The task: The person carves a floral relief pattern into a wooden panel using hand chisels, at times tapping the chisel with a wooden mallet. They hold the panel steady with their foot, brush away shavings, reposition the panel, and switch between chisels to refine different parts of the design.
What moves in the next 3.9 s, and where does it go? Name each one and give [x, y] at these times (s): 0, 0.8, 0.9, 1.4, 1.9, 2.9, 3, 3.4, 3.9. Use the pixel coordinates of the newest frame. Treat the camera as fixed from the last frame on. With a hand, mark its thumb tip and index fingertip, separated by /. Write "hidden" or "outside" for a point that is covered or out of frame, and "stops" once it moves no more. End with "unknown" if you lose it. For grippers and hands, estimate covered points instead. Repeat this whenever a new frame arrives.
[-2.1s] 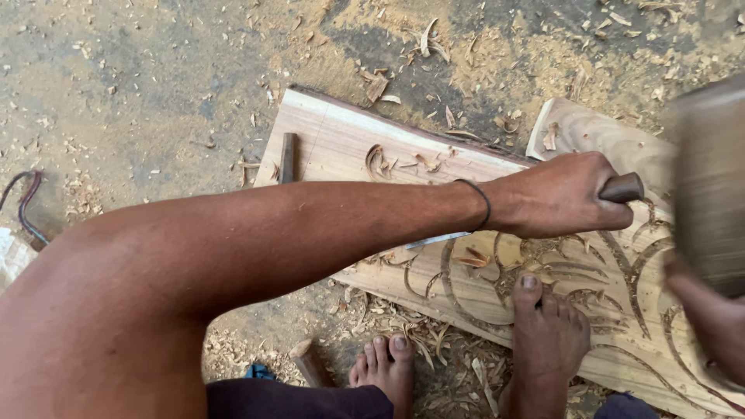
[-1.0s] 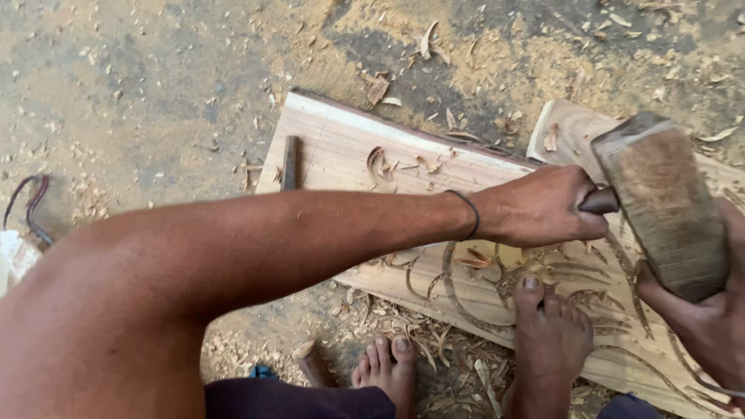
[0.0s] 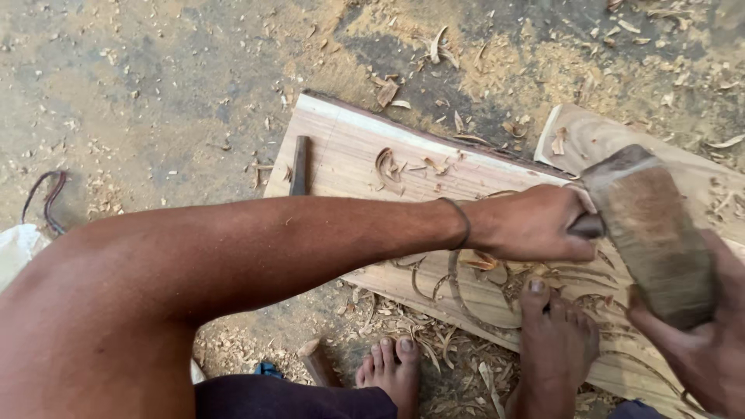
wooden mallet: [661, 258] [707, 269] [702, 260] [701, 265] [663, 268] [685, 287] [685, 281] [639, 281] [629, 309]
chisel with round brown handle: [526, 232] [532, 229] [534, 234] [528, 226] [527, 238] [511, 235] [514, 230] [512, 240] [505, 275]
left hand: [592, 250]/[575, 244] [591, 255]/[560, 250] [589, 262]/[562, 256] [592, 250]/[554, 242] [587, 267]/[559, 256] [565, 261]/[532, 247] [572, 255]/[535, 236] [568, 272]/[547, 259] [551, 322]/[542, 305]
right hand: [638, 301]/[660, 279] [643, 302]/[644, 306] [640, 302]/[654, 286] [651, 301]/[643, 312] [622, 307]/[668, 273] [620, 312]/[668, 288] [619, 311]/[670, 285] [599, 315]/[685, 271] [597, 340]/[666, 293]

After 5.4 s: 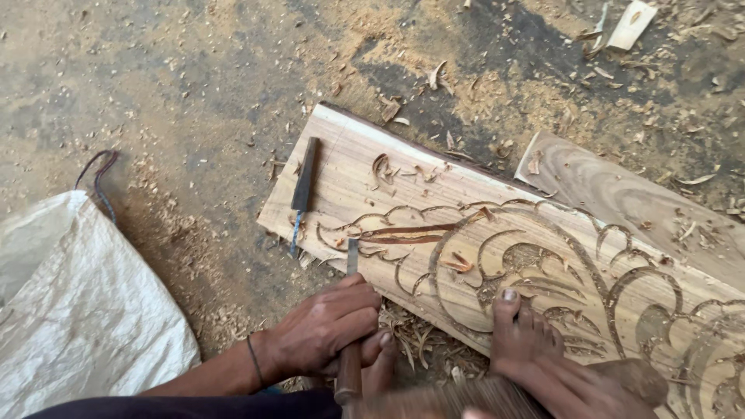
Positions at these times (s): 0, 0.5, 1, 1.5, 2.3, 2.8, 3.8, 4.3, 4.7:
wooden mallet: [489, 399] [488, 393] [467, 373] [605, 272] [611, 269] [612, 268] [645, 243] [610, 141] [549, 195]
chisel with round brown handle: [350, 322] [328, 321] [318, 308] [279, 222] [351, 227] [308, 217] [195, 252] outside [277, 94]
left hand: [388, 335]/[360, 336] [363, 323]/[341, 333] [354, 281]/[335, 297] [279, 193]/[304, 207] [342, 238]/[343, 234] [318, 212]/[322, 187] [155, 209]/[206, 178] outside outside/[294, 36]
right hand: [517, 402]/[494, 360] [509, 403]/[470, 364] outside/[438, 356] [588, 305]/[632, 240] [590, 298]/[639, 238] [593, 301]/[643, 243] [646, 296]/[678, 212] [643, 215]/[628, 96] [567, 243]/[562, 160]

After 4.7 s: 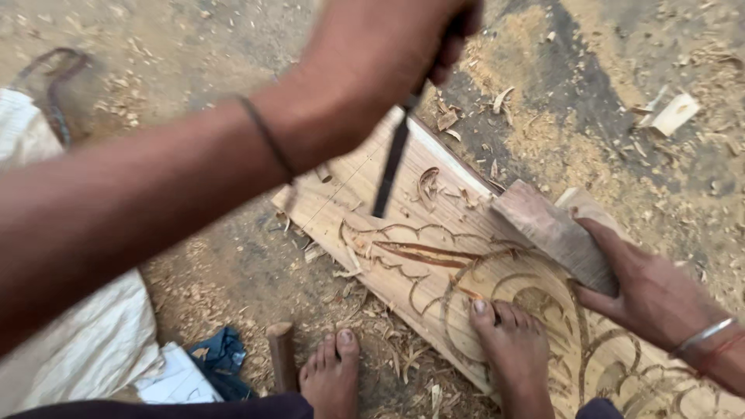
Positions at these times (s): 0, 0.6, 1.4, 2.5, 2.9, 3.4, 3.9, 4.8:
wooden mallet: [568, 247] [551, 253] [614, 357] [607, 353] [608, 353] [621, 351] [719, 320] [716, 319]
chisel with round brown handle: [414, 99] [382, 130] [587, 185] [595, 220] [605, 238] [606, 259] [605, 263] [613, 254]
left hand: outside/[463, 47] [410, 65]/[406, 84] [669, 154]/[646, 153] [684, 215]/[633, 225] [678, 243]/[630, 252] [673, 268]/[637, 271] [653, 283]/[633, 277] [661, 271]/[631, 264]
right hand: [574, 294]/[588, 219] [553, 294]/[568, 223] [590, 382]/[647, 350] [581, 378]/[636, 344] [581, 379]/[634, 342] [591, 366]/[636, 334] [462, 326]/[469, 319] [463, 319]/[470, 319]

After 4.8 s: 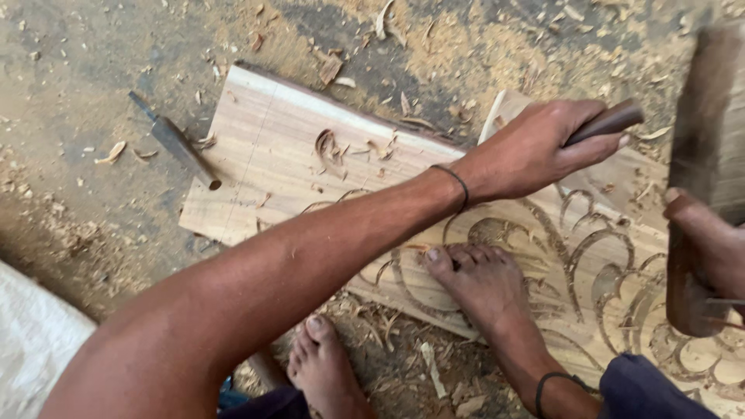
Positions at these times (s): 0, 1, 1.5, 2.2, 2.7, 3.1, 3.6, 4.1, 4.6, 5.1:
wooden mallet: [708, 175] [681, 164] [675, 161] [670, 162] [693, 158] [666, 154] [662, 155] [657, 152] [659, 160] [612, 172]
chisel with round brown handle: [561, 142] [555, 157] [546, 153] [534, 156] [545, 146] [540, 152] [524, 159] [510, 163] [501, 162] [492, 169]
left hand: [614, 144]/[587, 147] [609, 162]/[589, 163] [600, 156]/[574, 157] [588, 158]/[562, 162] [605, 148]/[589, 154] [602, 156]/[571, 165] [578, 167]/[552, 173] [562, 170]/[540, 176] [550, 165]/[525, 168] [543, 177]/[523, 179]
right hand: [435, 261]/[452, 256] [434, 268]/[442, 250] [437, 269]/[440, 250] [437, 257]/[453, 253] [437, 255]/[454, 249] [434, 259]/[453, 249] [435, 261]/[452, 250] [438, 260]/[453, 248] [441, 261]/[452, 251] [439, 252]/[464, 247]

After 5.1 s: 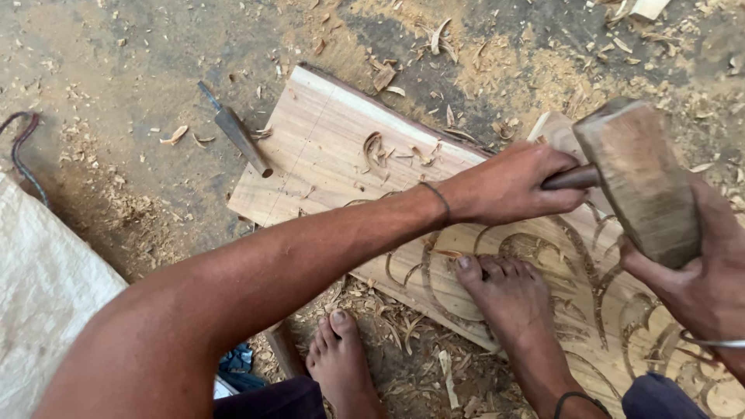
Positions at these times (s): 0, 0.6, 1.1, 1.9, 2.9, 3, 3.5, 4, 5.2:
wooden mallet: [650, 204] [671, 191] [642, 189] [638, 202] [629, 151] [637, 143] [630, 98] outside outside
chisel with round brown handle: [530, 187] [512, 180] [501, 178] [476, 130] [211, 182] [228, 207] [214, 234] [206, 228] [228, 239]
left hand: [582, 200]/[560, 200] [558, 188]/[543, 187] [546, 187]/[527, 186] [544, 83]/[533, 81] [136, 156]/[192, 160] [147, 190]/[201, 196] [128, 228]/[183, 215] [105, 224]/[161, 193] [146, 235]/[186, 212]
right hand: [465, 265]/[489, 263] [467, 274]/[477, 263] [465, 262]/[489, 260] [464, 268]/[491, 262] [507, 259]/[505, 251] [518, 256]/[515, 248] [523, 245]/[510, 234] [485, 239]/[467, 214] [528, 238]/[504, 228]

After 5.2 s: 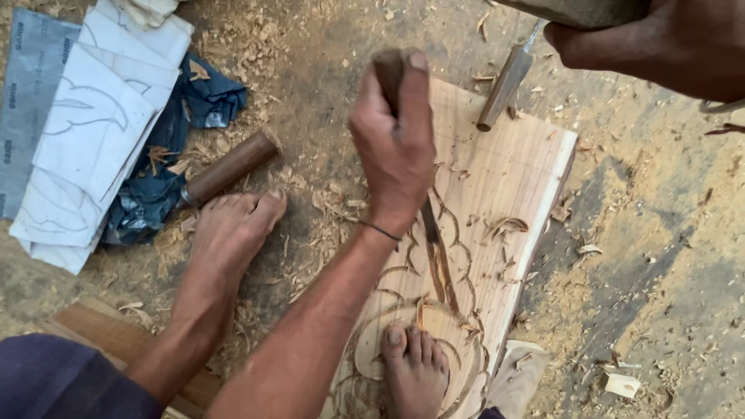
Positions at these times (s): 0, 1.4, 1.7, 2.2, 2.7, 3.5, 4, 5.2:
wooden mallet: [582, 12] hidden [486, 30] [581, 10] [469, 22] [472, 22] [463, 31] [461, 46]
chisel with round brown handle: [410, 145] [422, 143] [417, 152] [412, 134] [416, 144] [415, 173] [417, 160] [418, 172]
left hand: [416, 68]/[423, 90] [439, 77]/[441, 89] [430, 93]/[430, 112] [425, 41]/[429, 79] [429, 76]/[431, 97] [420, 104]/[424, 117] [431, 88]/[434, 105] [424, 105]/[431, 119]

